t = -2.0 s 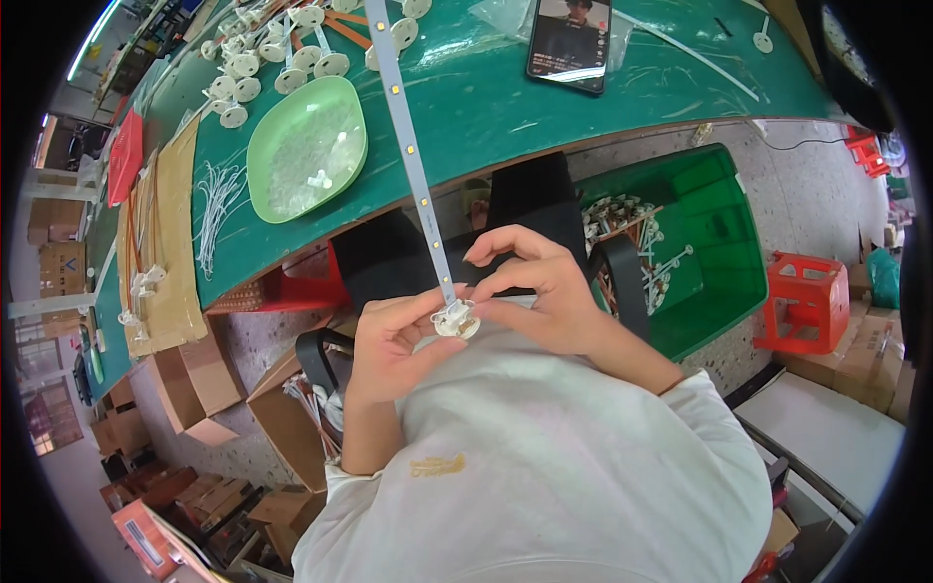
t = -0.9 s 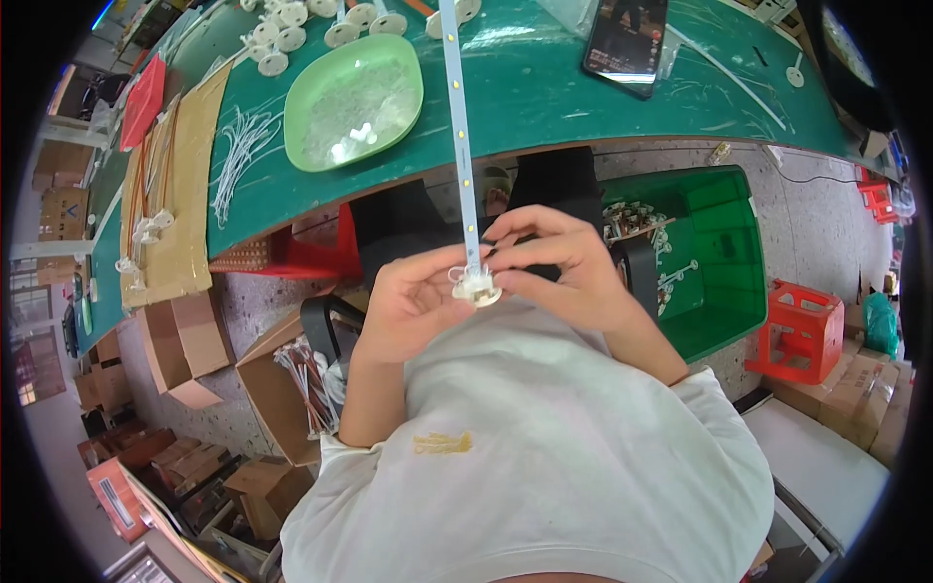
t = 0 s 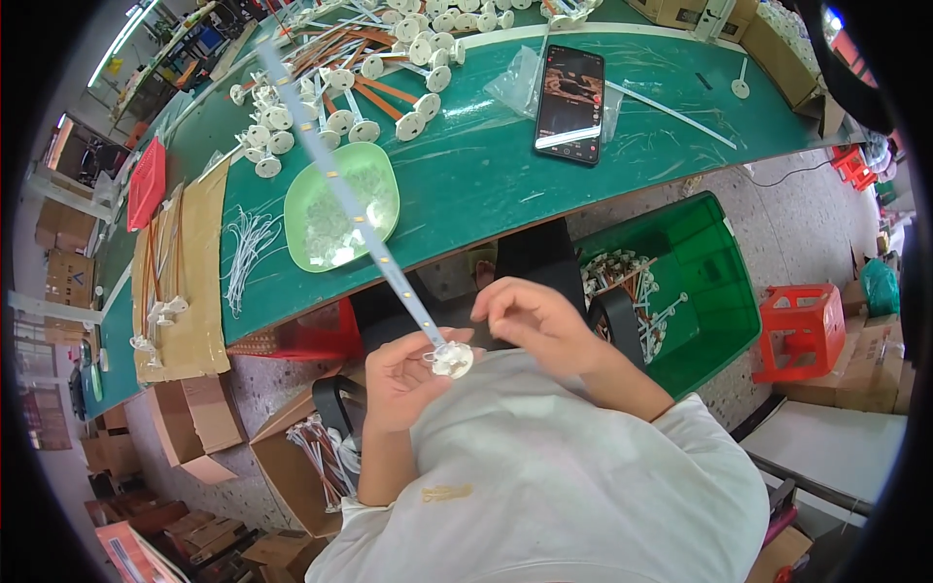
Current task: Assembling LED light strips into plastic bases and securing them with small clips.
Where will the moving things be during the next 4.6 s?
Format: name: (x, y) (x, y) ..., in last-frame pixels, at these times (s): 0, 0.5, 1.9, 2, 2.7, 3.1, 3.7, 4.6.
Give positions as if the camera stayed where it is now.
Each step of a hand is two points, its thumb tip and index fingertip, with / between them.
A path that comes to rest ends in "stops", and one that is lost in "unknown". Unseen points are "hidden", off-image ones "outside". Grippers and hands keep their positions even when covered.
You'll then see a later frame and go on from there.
LED strip with white round base: (359, 222) (257, 299) (245, 315) (245, 313) (229, 320) (253, 327) (273, 306) (287, 305)
left hand: (457, 382)/(450, 328) (395, 379)/(367, 317) (399, 388)/(363, 331) (400, 387)/(364, 330) (416, 390)/(375, 336) (410, 390)/(371, 308) (395, 356)/(369, 296) (380, 380)/(376, 313)
right hand: (500, 328)/(498, 324) (600, 258)/(598, 255) (360, 218)/(360, 217) (349, 210)/(348, 209) (362, 208)/(367, 200) (449, 318)/(447, 316) (454, 332)/(452, 328) (470, 373)/(476, 364)

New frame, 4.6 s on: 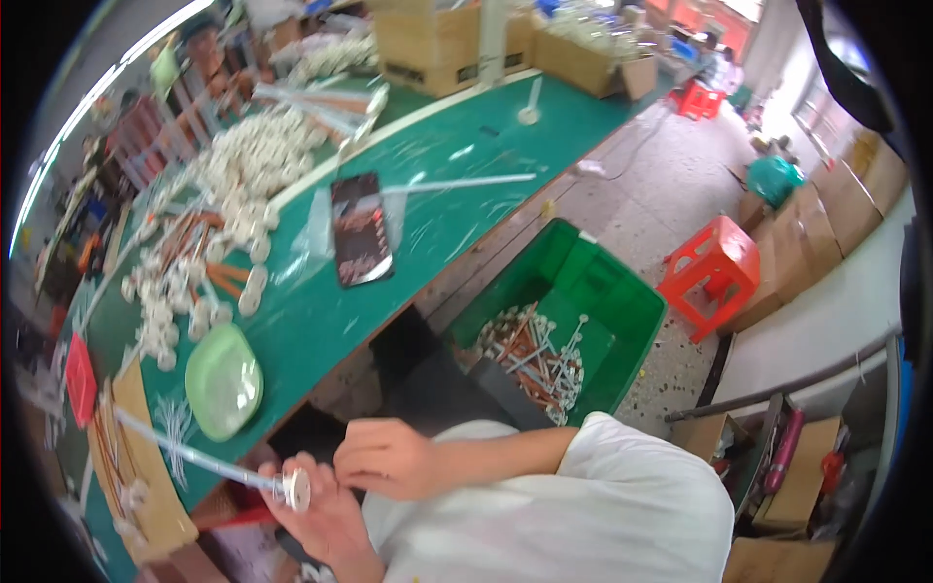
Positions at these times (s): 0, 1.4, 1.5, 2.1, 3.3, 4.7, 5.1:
LED strip with white round base: (207, 462) (278, 495) (278, 495) (110, 443) hidden hidden hidden
LED strip with white round base: (228, 285) (228, 285) (228, 285) (228, 285) (245, 266) (281, 396) (286, 412)
left hand: (287, 502)/(270, 455) (396, 481)/(341, 438) (396, 480)/(342, 437) (131, 475)/(116, 460) (258, 300)/(255, 279) (379, 464)/(341, 453) (365, 490)/(309, 429)
right hand: (355, 481)/(353, 472) (394, 449)/(381, 446) (394, 448)/(381, 445) (404, 399)/(401, 389) (388, 349)/(393, 318) (387, 459)/(372, 459) (402, 475)/(386, 478)

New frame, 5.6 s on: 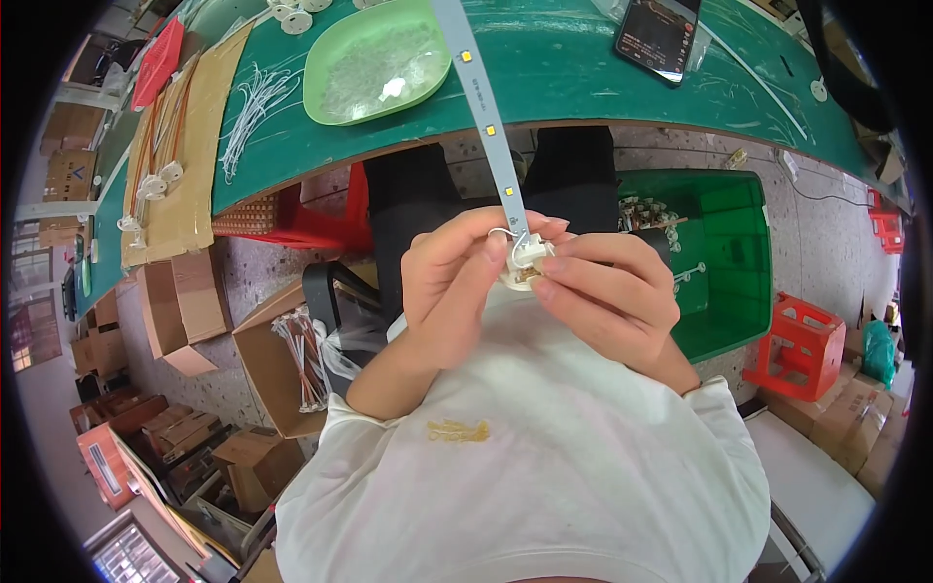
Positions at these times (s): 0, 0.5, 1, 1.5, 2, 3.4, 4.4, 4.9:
LED strip with white round base: (490, 128) (497, 133) (550, 131) (569, 144) (589, 167) (234, 130) (220, 152) (209, 165)
left hand: (498, 253)/(534, 201) (506, 302)/(519, 217) (521, 304)/(523, 222) (532, 315)/(544, 241) (522, 330)/(560, 274) (317, 275)/(345, 210) (315, 265)/(327, 205) (329, 256)/(334, 201)
right hand: (551, 281)/(547, 279) (533, 276)/(524, 247) (530, 294)/(522, 272) (558, 307)/(558, 287) (561, 314)/(575, 299) (615, 169)/(628, 171) (417, 109)/(405, 92) (398, 69)/(391, 58)

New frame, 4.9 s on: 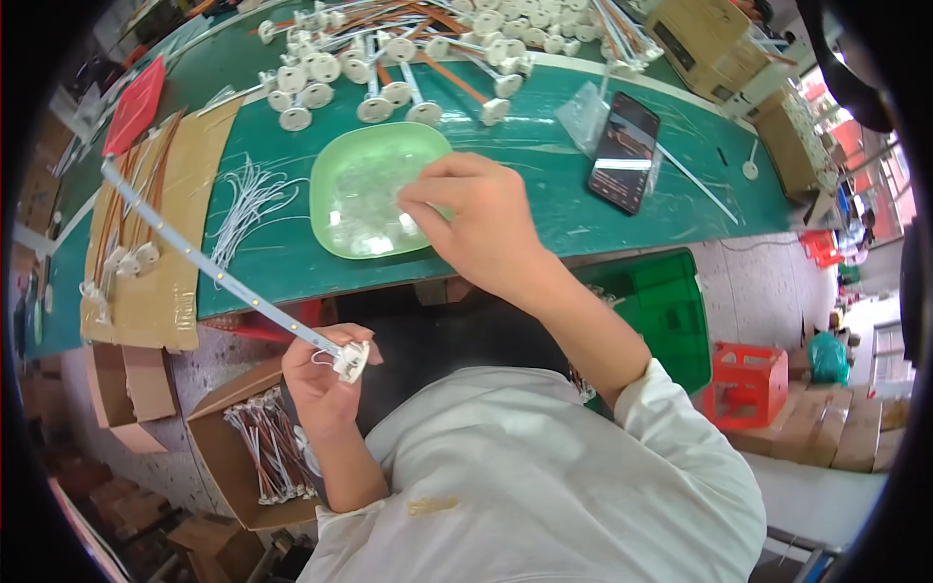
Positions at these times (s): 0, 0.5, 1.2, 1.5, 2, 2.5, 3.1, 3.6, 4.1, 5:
LED strip with white round base: (219, 275) (308, 309) (369, 301) (352, 307) (387, 352) (432, 385) (161, 174) (140, 179) hidden hidden
LED strip with white round base: (453, 79) (453, 79) (453, 79) (453, 79) (453, 79) (453, 79) (453, 79) (453, 79) (453, 79) (564, 238)
left hand: (353, 386)/(348, 330) (419, 452)/(414, 346) (429, 425)/(438, 339) (431, 414)/(428, 334) (493, 387)/(450, 322) (515, 418)/(496, 338) (283, 250)/(266, 218) (157, 231)/(134, 231) (463, 107)/(455, 77) (542, 348)/(551, 303)
right hand: (415, 206)/(410, 195) (476, 381)/(484, 374) (493, 397)/(494, 388) (489, 390)/(491, 381) (537, 356)/(551, 353) (534, 374)/(548, 369) (535, 318)/(546, 308) (511, 287)/(520, 260) (514, 278)/(521, 269) (544, 357)/(569, 325)

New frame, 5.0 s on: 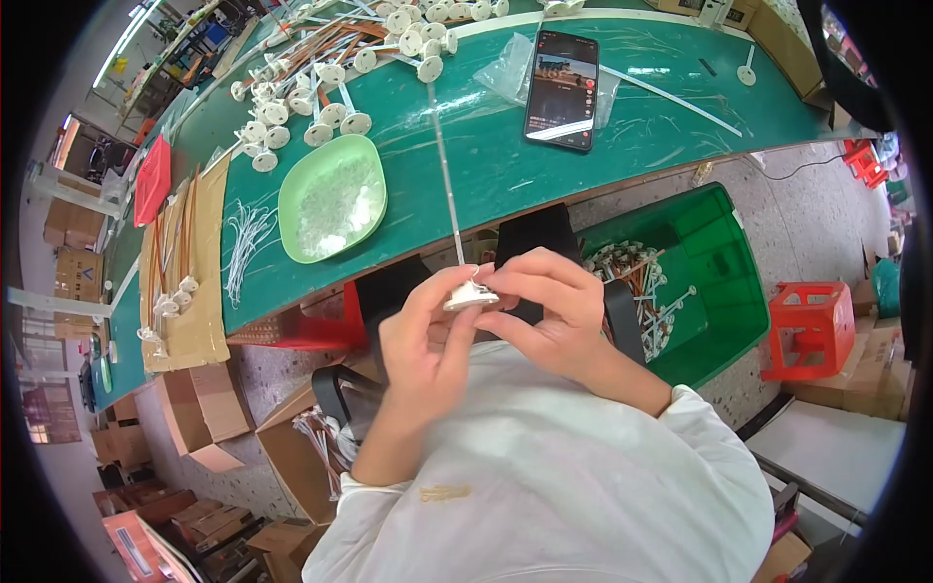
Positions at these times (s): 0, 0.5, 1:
LED strip with white round base: (449, 197) (420, 240) (418, 268)
left hand: (480, 311)/(471, 264) (463, 353)/(480, 303) (465, 369)/(487, 318)
right hand: (483, 320)/(496, 283) (493, 349)/(497, 334) (505, 366)/(498, 352)

